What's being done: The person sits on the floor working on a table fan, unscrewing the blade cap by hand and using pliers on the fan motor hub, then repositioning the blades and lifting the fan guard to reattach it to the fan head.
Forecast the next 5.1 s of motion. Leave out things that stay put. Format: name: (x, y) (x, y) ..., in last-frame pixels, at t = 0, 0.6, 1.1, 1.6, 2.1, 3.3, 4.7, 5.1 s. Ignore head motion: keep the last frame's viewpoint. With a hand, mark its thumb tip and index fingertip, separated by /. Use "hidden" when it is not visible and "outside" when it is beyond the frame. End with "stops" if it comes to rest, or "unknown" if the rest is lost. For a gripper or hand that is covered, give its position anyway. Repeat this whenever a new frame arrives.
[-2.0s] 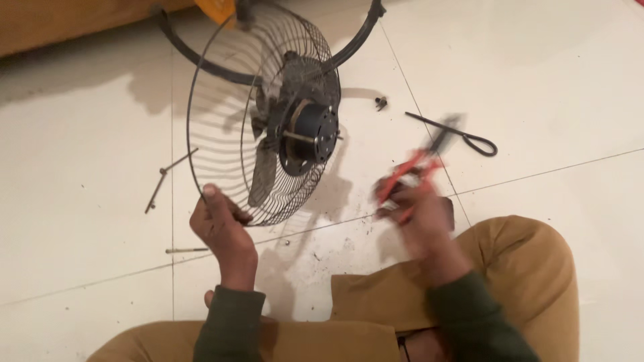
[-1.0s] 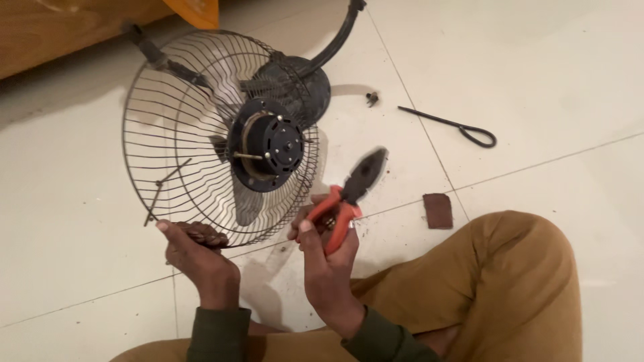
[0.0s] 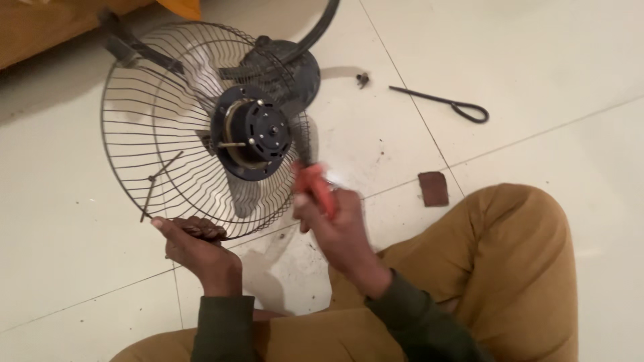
wire fan guard with motor and blades: (241, 133) (244, 131) (237, 123) (228, 132) (235, 134) (237, 136) (239, 141) (238, 141)
red-handled pliers: (310, 176) (334, 134) (319, 147) (290, 162) (301, 165) (382, 160) (316, 165) (319, 161)
left hand: (152, 225)/(194, 231) (141, 222)/(184, 231) (130, 219)/(176, 228) (134, 225)/(175, 233) (131, 224)/(173, 234) stops
right hand: (301, 201)/(297, 200) (334, 152)/(316, 154) (312, 169)/(301, 170) (292, 179)/(292, 186) (298, 180)/(288, 190) (353, 152)/(339, 137) (313, 164)/(302, 165) (318, 161)/(304, 176)

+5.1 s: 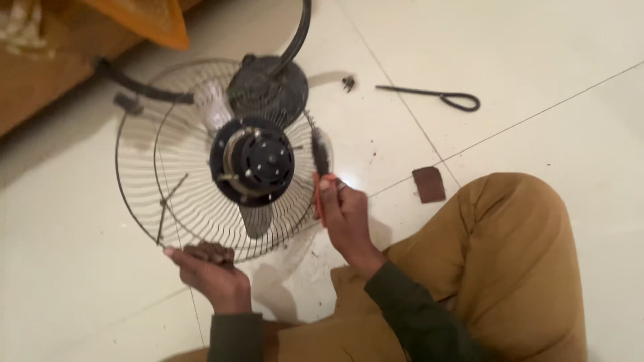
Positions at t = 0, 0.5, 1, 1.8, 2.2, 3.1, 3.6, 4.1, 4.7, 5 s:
wire fan guard with motor and blades: (249, 161) (246, 159) (280, 151) (335, 180) (339, 184) (328, 168) stops
red-handled pliers: (323, 176) (315, 175) (395, 165) (380, 166) stops
left hand: (163, 251)/(200, 259) (162, 251)/(199, 257) (189, 224)/(218, 238) (342, 257)/(303, 260) (352, 269)/(320, 263) (269, 241)/(259, 225) stops
right hand: (324, 173)/(313, 188) (317, 186)/(316, 183) (400, 159)/(411, 165) (467, 107)/(451, 110) (376, 133)/(367, 127) (342, 136)/(327, 129) (340, 142)/(314, 123) (340, 139)/(317, 126) (334, 139)/(328, 123) (339, 140)/(327, 129)

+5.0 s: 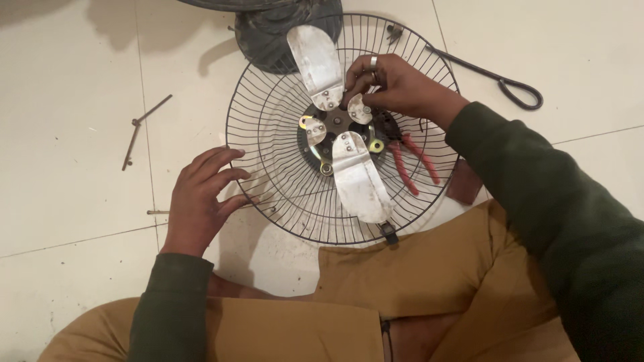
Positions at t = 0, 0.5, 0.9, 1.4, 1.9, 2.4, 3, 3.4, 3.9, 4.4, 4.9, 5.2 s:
left hand: (250, 201)/(244, 179) (250, 203)/(244, 179) (251, 199)/(236, 165) (252, 202)/(254, 168) (223, 147)/(250, 140) (240, 161)/(257, 145) (248, 183)/(245, 172) (207, 185)/(211, 181) (179, 237)/(198, 192) (188, 230)/(172, 195) (231, 251)/(222, 230) (227, 247)/(219, 229)
right hand: (360, 102)/(351, 86) (361, 99)/(349, 79) (365, 101)/(349, 83) (364, 100)/(368, 70) (363, 101)/(352, 75) (373, 84)/(374, 52) (374, 233)/(372, 206) (413, 200)/(402, 187) (395, 227)/(395, 217) (389, 224)/(393, 216) stops

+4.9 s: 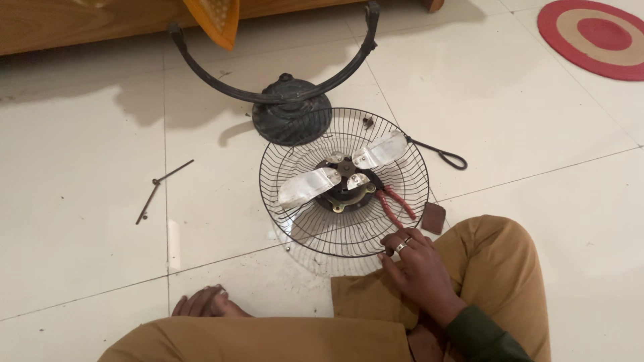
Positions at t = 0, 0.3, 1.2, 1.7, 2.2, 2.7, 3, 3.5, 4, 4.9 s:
wire fan guard with motor and blades: (344, 184) (343, 184) (343, 184) (345, 181) (344, 182) (340, 189) (338, 185) (313, 188) (305, 190) (319, 203)
long thin metal bolt: hidden hidden hidden hidden (369, 231) (370, 249) (379, 261) (353, 220) (338, 207) (364, 216)
left hand: (226, 315)/(219, 292) (221, 312)/(215, 292) (102, 325)/(84, 307) (273, 255)/(266, 222) (322, 257)/(317, 233) (360, 231)/(340, 238) (306, 180)/(307, 205) (219, 149)/(235, 182) (207, 180)/(229, 208) (251, 206)/(276, 230)
right hand: (383, 257)/(386, 249) (383, 256)/(386, 248) (381, 252)/(386, 242) (351, 291)/(353, 266) (389, 246)/(375, 241) (394, 271)/(384, 262) (404, 272)/(390, 263) (369, 237)/(358, 222) (358, 223)/(350, 211) (382, 233)/(375, 224)

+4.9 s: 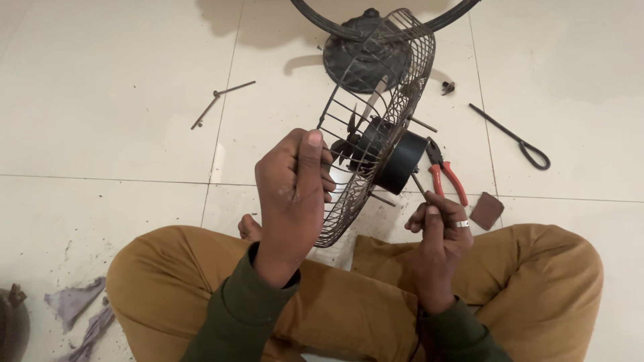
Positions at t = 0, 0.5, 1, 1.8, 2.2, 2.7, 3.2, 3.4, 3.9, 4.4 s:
wire fan guard with motor and blades: (382, 151) (409, 174) (403, 199) (374, 160) (366, 155) (369, 155) (378, 145) (380, 144) (392, 121) (390, 140)
left hand: (311, 132)/(328, 166) (394, 197)/(388, 216) (463, 283)/(438, 269) (348, 161)/(371, 157) (337, 163)/(359, 157) (318, 171)/(350, 167) (333, 161)/(361, 155) (334, 158)/(361, 153) (307, 128)/(367, 143) (313, 144)/(364, 155)
right hand: (432, 209)/(427, 197) (463, 208)/(475, 183) (472, 224)/(431, 202) (413, 204)/(394, 196) (337, 227)/(336, 211) (338, 227)/(340, 209) (370, 230)/(368, 215) (392, 221)/(388, 213) (394, 208)/(396, 188) (375, 230)/(365, 219)

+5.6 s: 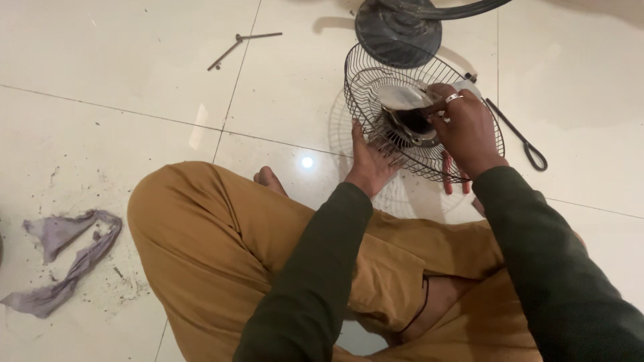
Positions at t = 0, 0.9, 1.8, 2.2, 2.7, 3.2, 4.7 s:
left hand: (352, 121)/(387, 134) (353, 123)/(392, 133) (351, 126)/(393, 133) (352, 128)/(392, 135) (346, 129)/(391, 139) (344, 129)/(390, 137) (340, 129)/(383, 139)
right hand: (430, 118)/(430, 91) (421, 117)/(422, 97) (433, 123)/(446, 82) (415, 128)/(427, 93) (485, 135)/(485, 132) (522, 136)/(517, 130) (433, 126)/(440, 119)

